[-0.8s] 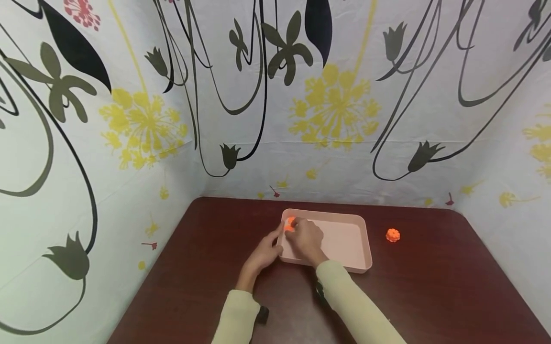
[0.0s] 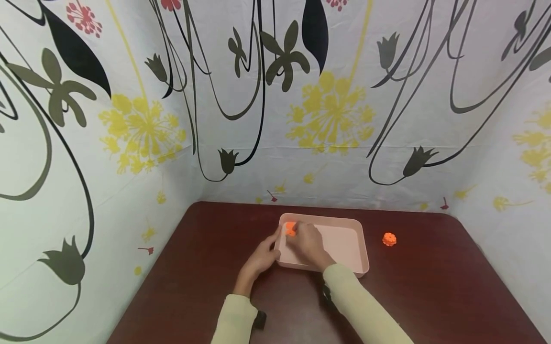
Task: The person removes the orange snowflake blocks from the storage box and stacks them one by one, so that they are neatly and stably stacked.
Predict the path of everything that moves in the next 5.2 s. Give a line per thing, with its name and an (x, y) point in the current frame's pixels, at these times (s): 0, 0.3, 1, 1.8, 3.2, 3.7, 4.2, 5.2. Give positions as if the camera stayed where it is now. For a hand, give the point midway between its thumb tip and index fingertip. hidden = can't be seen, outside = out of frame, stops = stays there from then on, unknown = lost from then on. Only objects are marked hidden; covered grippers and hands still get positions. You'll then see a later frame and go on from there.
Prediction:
orange snowflake block: (291, 232) (297, 234) (326, 228) (369, 227) (389, 237) stops
right hand: (296, 236) (302, 237) (330, 230) (376, 229) (397, 238) (397, 238) (390, 229) (339, 225)

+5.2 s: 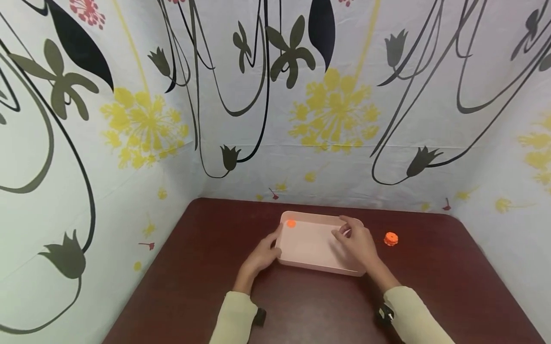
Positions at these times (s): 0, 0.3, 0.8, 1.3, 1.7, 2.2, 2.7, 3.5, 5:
orange snowflake block: (291, 224) (291, 224) (291, 224) (291, 224) (290, 223) (290, 223) (291, 223) (295, 225) (345, 236)
right hand: (341, 225) (327, 225) (311, 225) (302, 225) (296, 224) (295, 225) (298, 229) (303, 230) (349, 238)

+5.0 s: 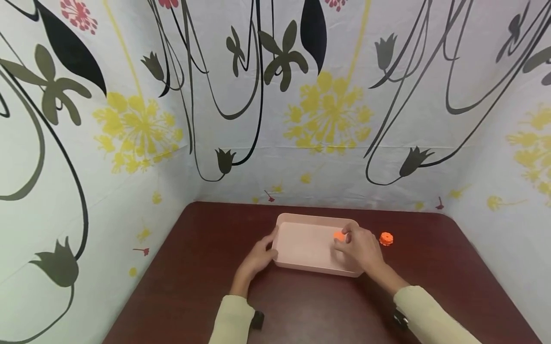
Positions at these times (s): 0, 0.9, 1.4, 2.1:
orange snowflake block: (340, 236) (382, 234) stops
right hand: (345, 239) (388, 238) (395, 238) (394, 238)

